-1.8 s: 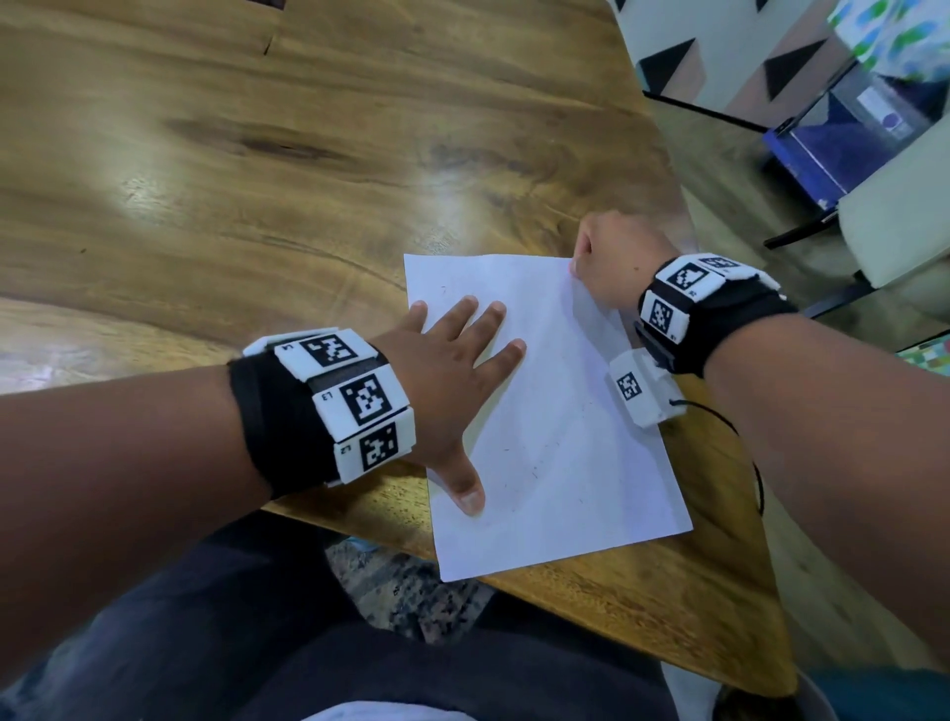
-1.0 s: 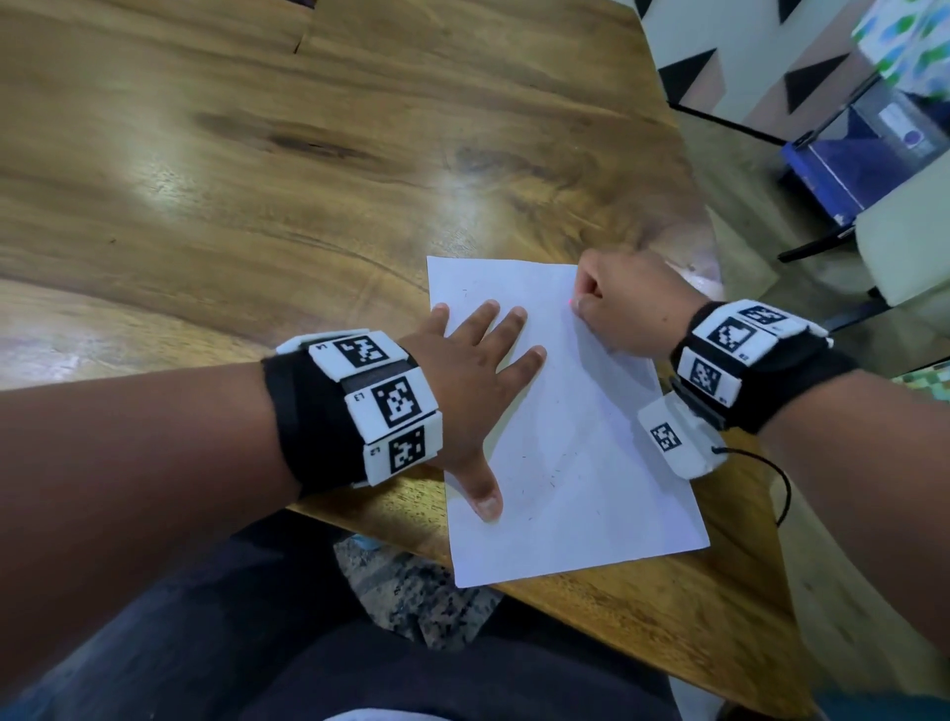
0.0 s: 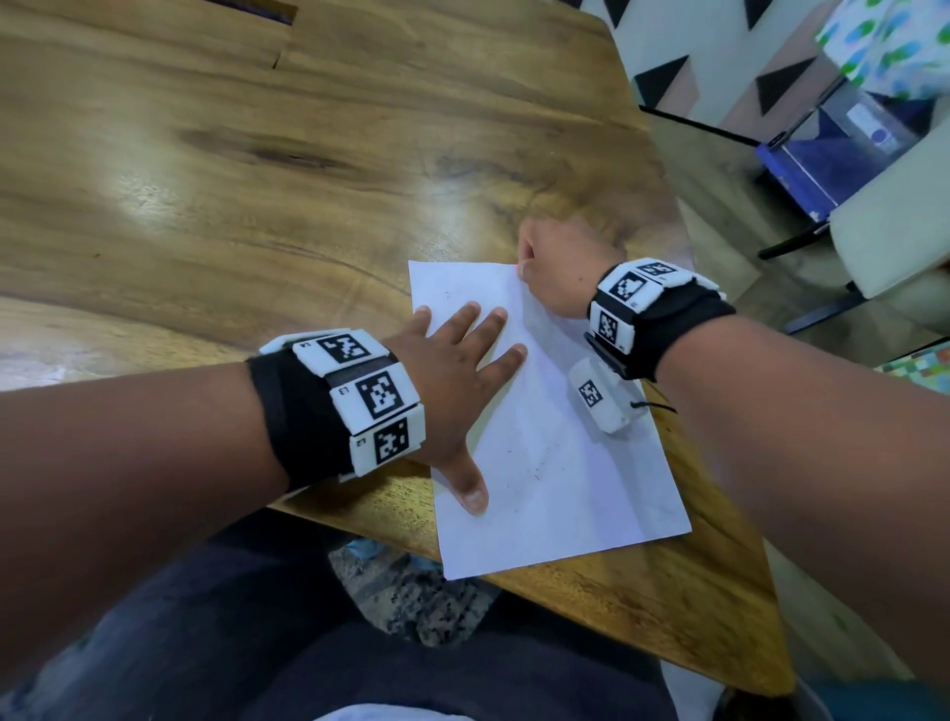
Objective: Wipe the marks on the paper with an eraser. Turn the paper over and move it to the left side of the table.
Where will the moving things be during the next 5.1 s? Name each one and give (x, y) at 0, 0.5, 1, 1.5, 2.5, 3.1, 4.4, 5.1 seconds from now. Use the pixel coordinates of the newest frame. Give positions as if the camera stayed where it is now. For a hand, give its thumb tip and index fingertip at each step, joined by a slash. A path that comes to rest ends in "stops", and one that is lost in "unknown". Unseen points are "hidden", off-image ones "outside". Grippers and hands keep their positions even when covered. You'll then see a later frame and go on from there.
white sheet of paper: (540, 412) (540, 412) (540, 412) (545, 396) (681, 301) (828, 79) (700, 238) (439, 367)
left hand: (480, 502)/(518, 337) (481, 503)/(520, 337) (483, 500)/(523, 343) (462, 343)/(430, 268) (595, 201)/(611, 134) outside/(697, 7) (575, 172)/(555, 200) (330, 323)/(299, 344)
right hand: (533, 256)/(528, 262) (536, 255)/(531, 257) (551, 362)/(561, 369) (653, 354)/(641, 357) (784, 339)/(794, 345) (891, 214)/(939, 240) (836, 266)/(872, 287) (571, 361)/(579, 362)

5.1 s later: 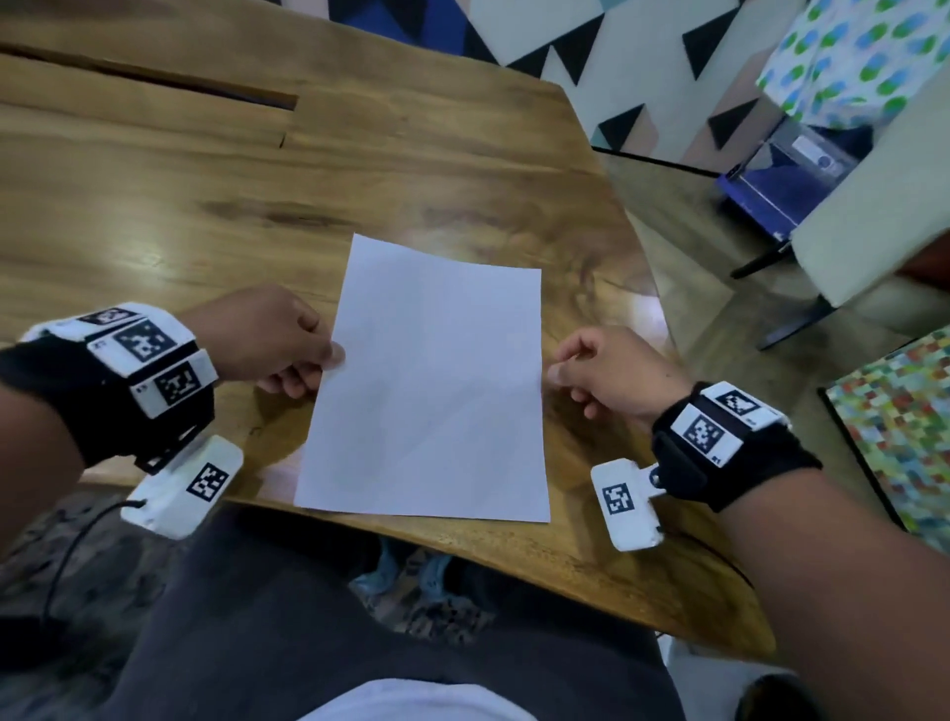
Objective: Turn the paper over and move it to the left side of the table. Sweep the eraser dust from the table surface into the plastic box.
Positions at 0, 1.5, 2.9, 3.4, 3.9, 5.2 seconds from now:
white sheet of paper: (436, 384) (270, 343) stops
left hand: (341, 352)/(316, 371) (273, 328)/(245, 330) (579, 415)/(565, 443) (637, 406)/(649, 407) (680, 512)/(697, 530) (475, 232)/(482, 258)
right hand: (550, 371)/(557, 372) (518, 375)/(466, 394) (629, 380)/(585, 396) (673, 493)/(632, 520) (683, 299)/(646, 324) (559, 278)/(522, 300)

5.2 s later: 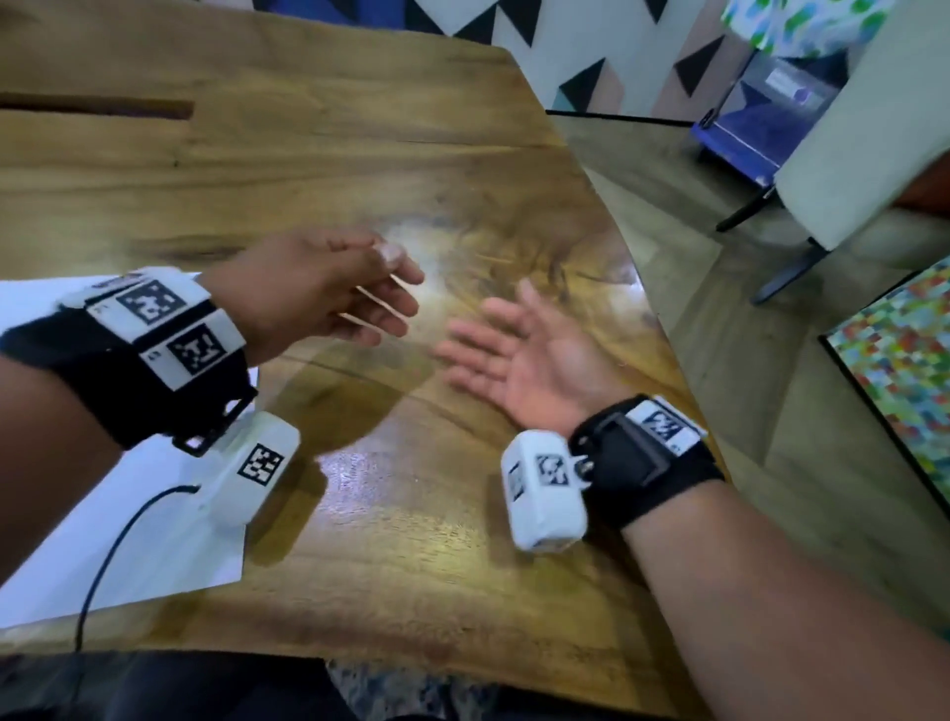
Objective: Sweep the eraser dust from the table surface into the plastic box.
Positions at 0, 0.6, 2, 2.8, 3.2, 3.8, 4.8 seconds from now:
left hand: (398, 252)/(416, 281) (424, 315)/(423, 338) (541, 349)/(506, 288) (446, 389)/(407, 413) (536, 395)/(519, 409) (585, 396)/(574, 411) unknown
right hand: (515, 290)/(478, 318) (596, 272)/(538, 299) (609, 330)/(608, 332) (537, 349)/(480, 377) (747, 280)/(628, 288) (754, 315)/(650, 341) unknown

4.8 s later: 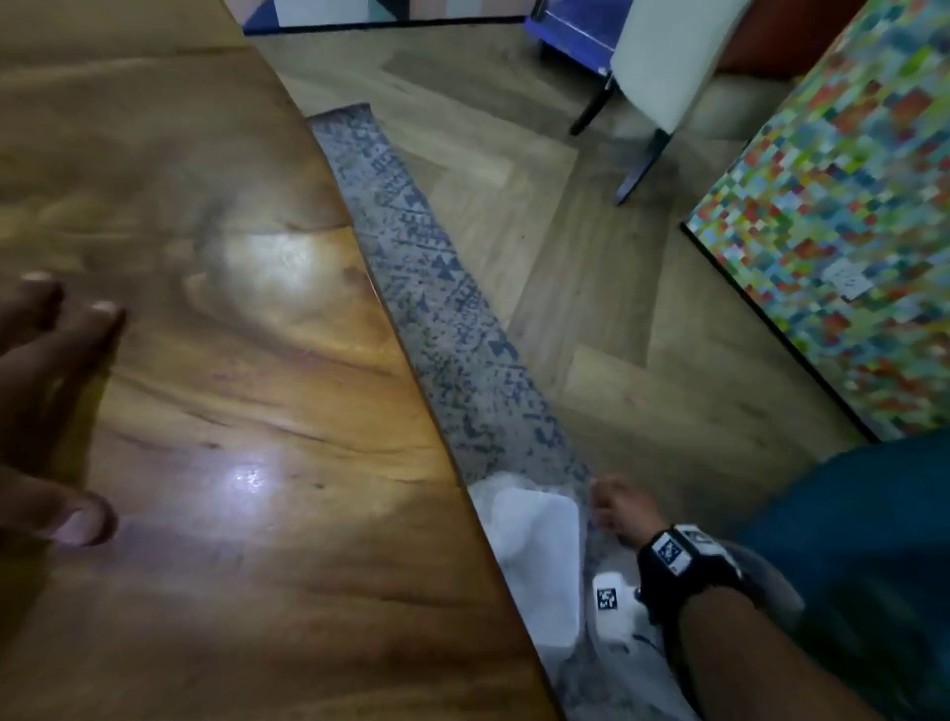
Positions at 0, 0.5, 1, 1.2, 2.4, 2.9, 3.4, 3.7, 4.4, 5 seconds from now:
translucent plastic box: (530, 565) (538, 533) (546, 500) (549, 486) (539, 422) (543, 424) (530, 426) (533, 438) stops

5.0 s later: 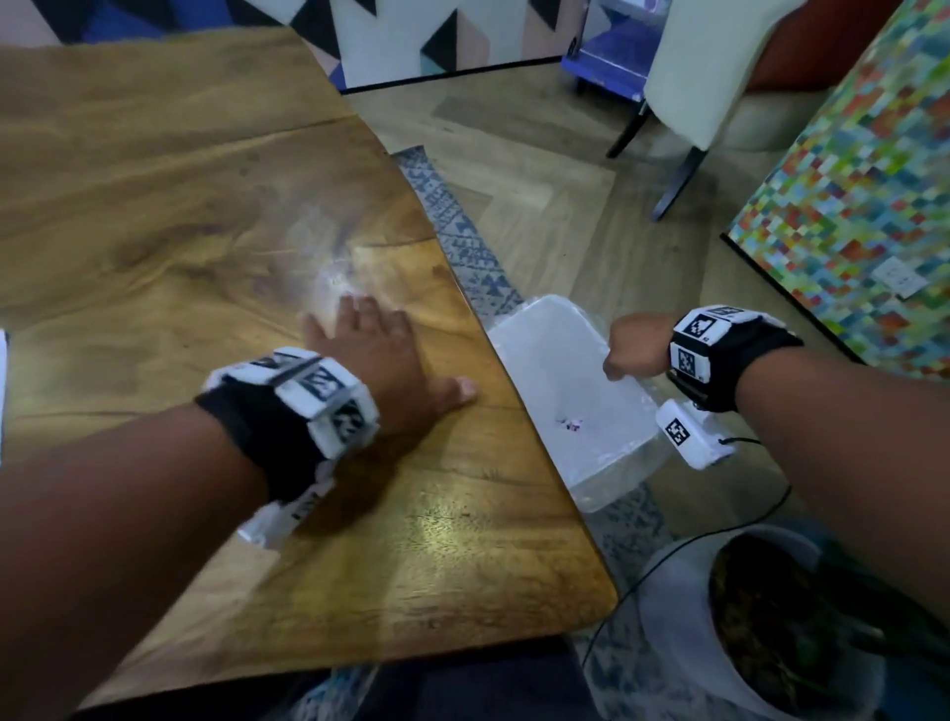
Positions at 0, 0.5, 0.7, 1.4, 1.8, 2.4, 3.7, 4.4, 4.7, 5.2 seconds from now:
translucent plastic box: (576, 401) (579, 406) (583, 407) (587, 415) (596, 410) (590, 412) (584, 407) (581, 406) (589, 414) (586, 423)
left hand: (476, 383)/(394, 307) (364, 407)/(282, 338) (460, 434)/(362, 347) (387, 423)/(295, 352) (608, 511)/(572, 376) (549, 423)/(457, 336) (365, 339)/(294, 287) (320, 370)/(237, 320) (575, 435)/(491, 344) (357, 405)/(274, 340)
right hand: (613, 371)/(636, 369) (614, 379)/(639, 380) (618, 383)/(642, 385) (624, 390)/(648, 386) (620, 386)/(642, 386) (613, 389)/(636, 388) (611, 384)/(631, 383) (603, 385)/(624, 382) (608, 391)/(629, 389) (610, 401)/(634, 403)

